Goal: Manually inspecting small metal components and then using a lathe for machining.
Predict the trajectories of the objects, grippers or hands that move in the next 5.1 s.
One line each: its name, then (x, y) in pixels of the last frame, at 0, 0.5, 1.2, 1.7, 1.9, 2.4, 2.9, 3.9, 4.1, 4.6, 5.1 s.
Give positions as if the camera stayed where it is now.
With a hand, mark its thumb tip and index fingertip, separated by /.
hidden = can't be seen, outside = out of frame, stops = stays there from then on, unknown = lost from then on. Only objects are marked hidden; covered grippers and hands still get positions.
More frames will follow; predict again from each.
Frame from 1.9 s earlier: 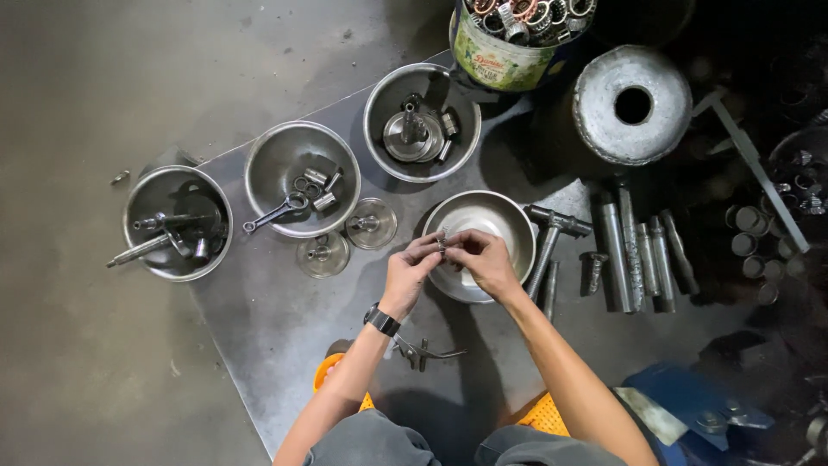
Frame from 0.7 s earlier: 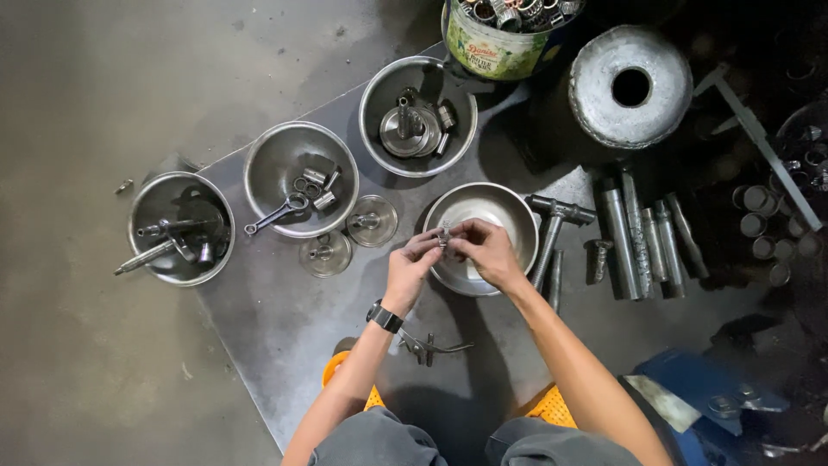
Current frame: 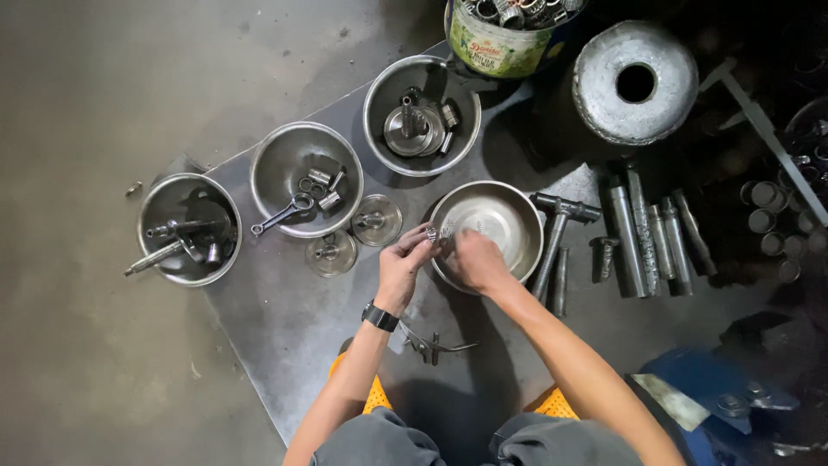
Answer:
small needle bearing cage: (431, 233) (448, 237) (430, 238) (445, 237) (445, 238) (431, 239) (448, 242) (436, 230) (444, 234) (448, 237) (451, 236)
metal pliers: (433, 346) (433, 346) (433, 346) (433, 346) (433, 346) (433, 346) (433, 346) (552, 302) (553, 264) (502, 248) (486, 247)
left hand: (426, 243)/(433, 233) (445, 250)/(450, 240) (428, 247)/(433, 239) (446, 251)/(448, 241) (444, 250)/(446, 241) (430, 249)/(434, 242) (447, 257)/(450, 245) (425, 229)/(434, 226) (435, 233)/(444, 229) (438, 234)/(447, 230) (447, 239)/(453, 236)
right hand: (452, 256)/(460, 247) (457, 240)/(456, 235) (448, 252)/(457, 244) (452, 241)/(452, 235) (455, 238)/(456, 235) (460, 246)/(467, 243) (458, 246)/(456, 240) (543, 319)/(518, 301) (571, 226)/(542, 235) (485, 253)/(499, 263) (486, 256)/(495, 240)

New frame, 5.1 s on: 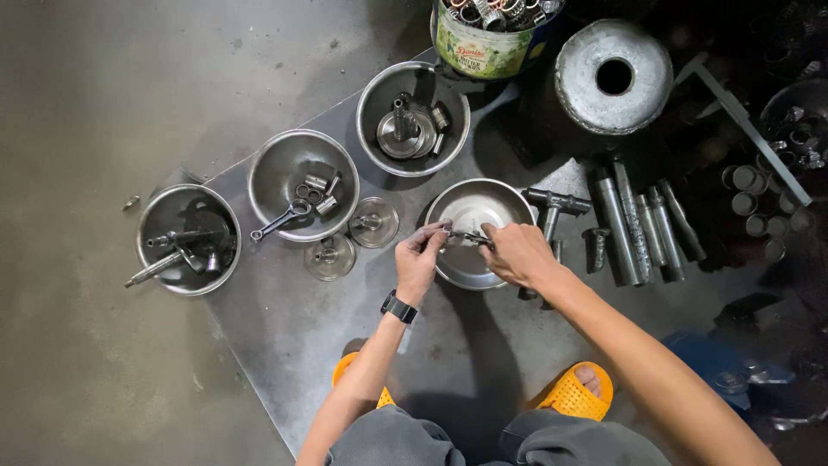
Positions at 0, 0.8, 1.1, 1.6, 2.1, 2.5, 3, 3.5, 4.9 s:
small needle bearing cage: (446, 230) (441, 227) (441, 227) (439, 228) (437, 228) (419, 211) (412, 216) (431, 223) (436, 230)
metal pliers: (480, 238) (473, 237) (471, 236) (467, 236) (466, 237) (450, 298) (417, 310) stops
left hand: (442, 234)/(448, 230) (442, 228)/(445, 229) (440, 225)/(441, 228) (435, 224)/(435, 222) (441, 223)/(435, 227) (418, 216)/(421, 213) (413, 223)/(414, 220) (429, 236)/(436, 224) (435, 243)/(440, 233)
right hand: (481, 248)/(489, 232) (474, 246)/(486, 241) (472, 245)/(483, 239) (465, 245)/(479, 241) (469, 249)/(481, 242) (479, 312)/(466, 291) (451, 254)/(450, 245) (463, 228)/(459, 225) (447, 232)/(453, 236)

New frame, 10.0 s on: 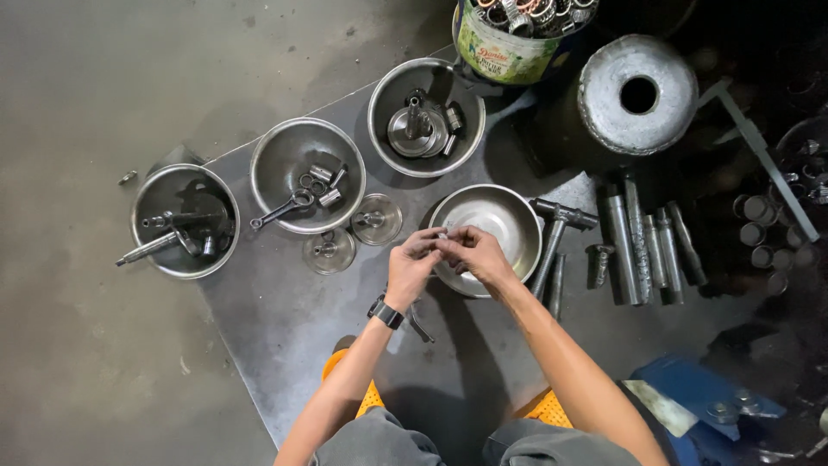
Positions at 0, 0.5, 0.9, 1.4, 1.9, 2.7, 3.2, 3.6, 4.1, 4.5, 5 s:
metal pliers: (415, 320) (417, 325) (484, 297) (474, 251) (475, 251) (467, 247) (467, 249) (527, 239) (576, 270) (585, 285) (585, 285)
shallow round steel pan: (484, 241) (484, 241) (484, 241) (484, 241) (484, 241) (484, 241) (484, 241) (484, 241) (480, 241) (481, 210) (522, 239)
left hand: (439, 252)/(445, 240) (424, 234)/(431, 235) (433, 236)/(441, 236) (438, 235)/(446, 230) (444, 235)/(450, 232) (436, 229)/(438, 229) (439, 230)/(438, 232) (430, 240)/(431, 245) (435, 258)/(434, 270) (429, 246)/(431, 249) (446, 263)/(447, 246)
right hand: (444, 243)/(450, 239) (419, 334)/(408, 307) (471, 318)/(482, 324) (477, 263)/(483, 241) (476, 261)/(486, 256) (467, 256)/(481, 252) (466, 257)/(481, 254) (519, 245)/(533, 237) (557, 269)/(575, 252) (519, 263)/(491, 262) (518, 247)/(493, 243)

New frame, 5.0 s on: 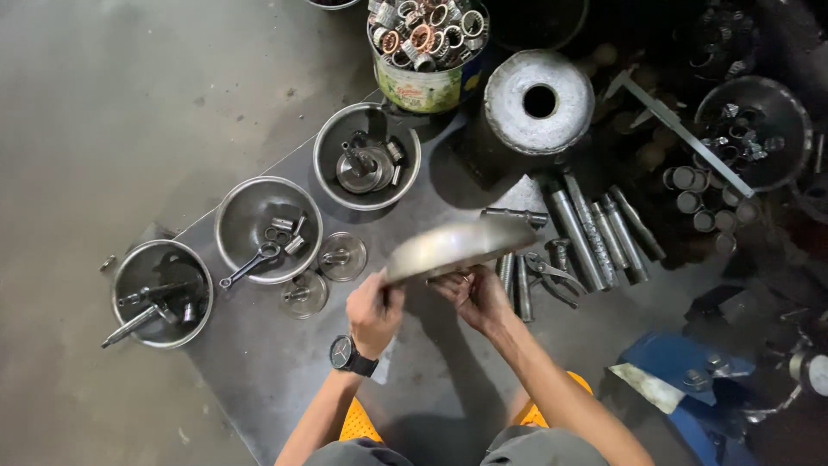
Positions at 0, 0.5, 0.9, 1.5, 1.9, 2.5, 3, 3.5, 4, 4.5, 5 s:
shallow round steel pan: (459, 249) (450, 226) (427, 251) (409, 256) (444, 221) (438, 258) (425, 244) (408, 238) (411, 241) (403, 235) (402, 67)
bowl heaped with bearing cages: (427, 28) (427, 28) (427, 28) (427, 28) (427, 28) (427, 28) (422, 70) (453, 0) outside outside outside
left hand: (395, 284)/(391, 268) (400, 264)/(397, 274) (394, 289)/(398, 294) (379, 297)/(382, 299) (409, 274)/(416, 282) (388, 284)/(392, 278) (398, 262)/(397, 257) (402, 264)/(402, 261) (393, 263)/(394, 260) (378, 239)/(380, 238) (355, 110)/(354, 120)
right hand: (473, 255)/(450, 256) (507, 246)/(496, 248) (718, 202)/(709, 196) (714, 209)/(700, 199) (731, 191)/(728, 183) (513, 18)/outside (471, 47)/(467, 52) outside outside (577, 15)/(574, 13) outside/(571, 10)

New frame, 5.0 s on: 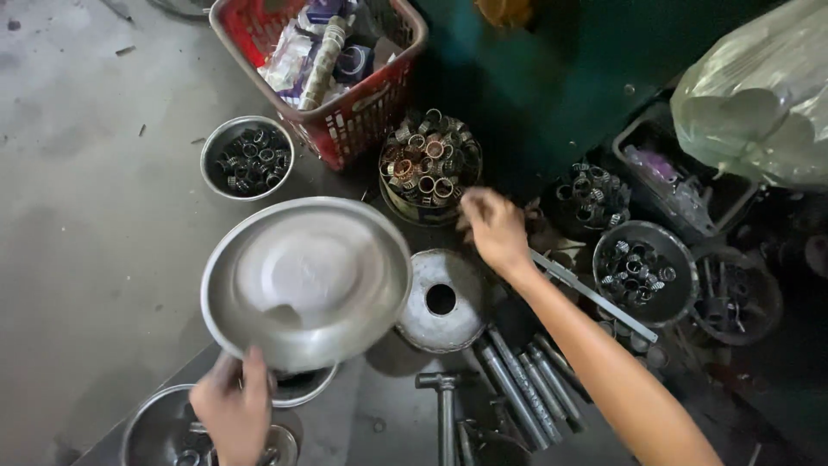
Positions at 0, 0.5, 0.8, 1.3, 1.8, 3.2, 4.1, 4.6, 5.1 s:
shallow round steel pan: (307, 283) (441, 146) (433, 158) (426, 176) (426, 176) (426, 176) (426, 176) hidden hidden
left hand: (256, 346)/(259, 349) (372, 180)/(373, 130) (374, 194)/(372, 151) (436, 430)/(464, 412) unknown
right hand: (464, 204)/(464, 200) (480, 154)/(502, 116) (460, 149)/(483, 120) outside unknown

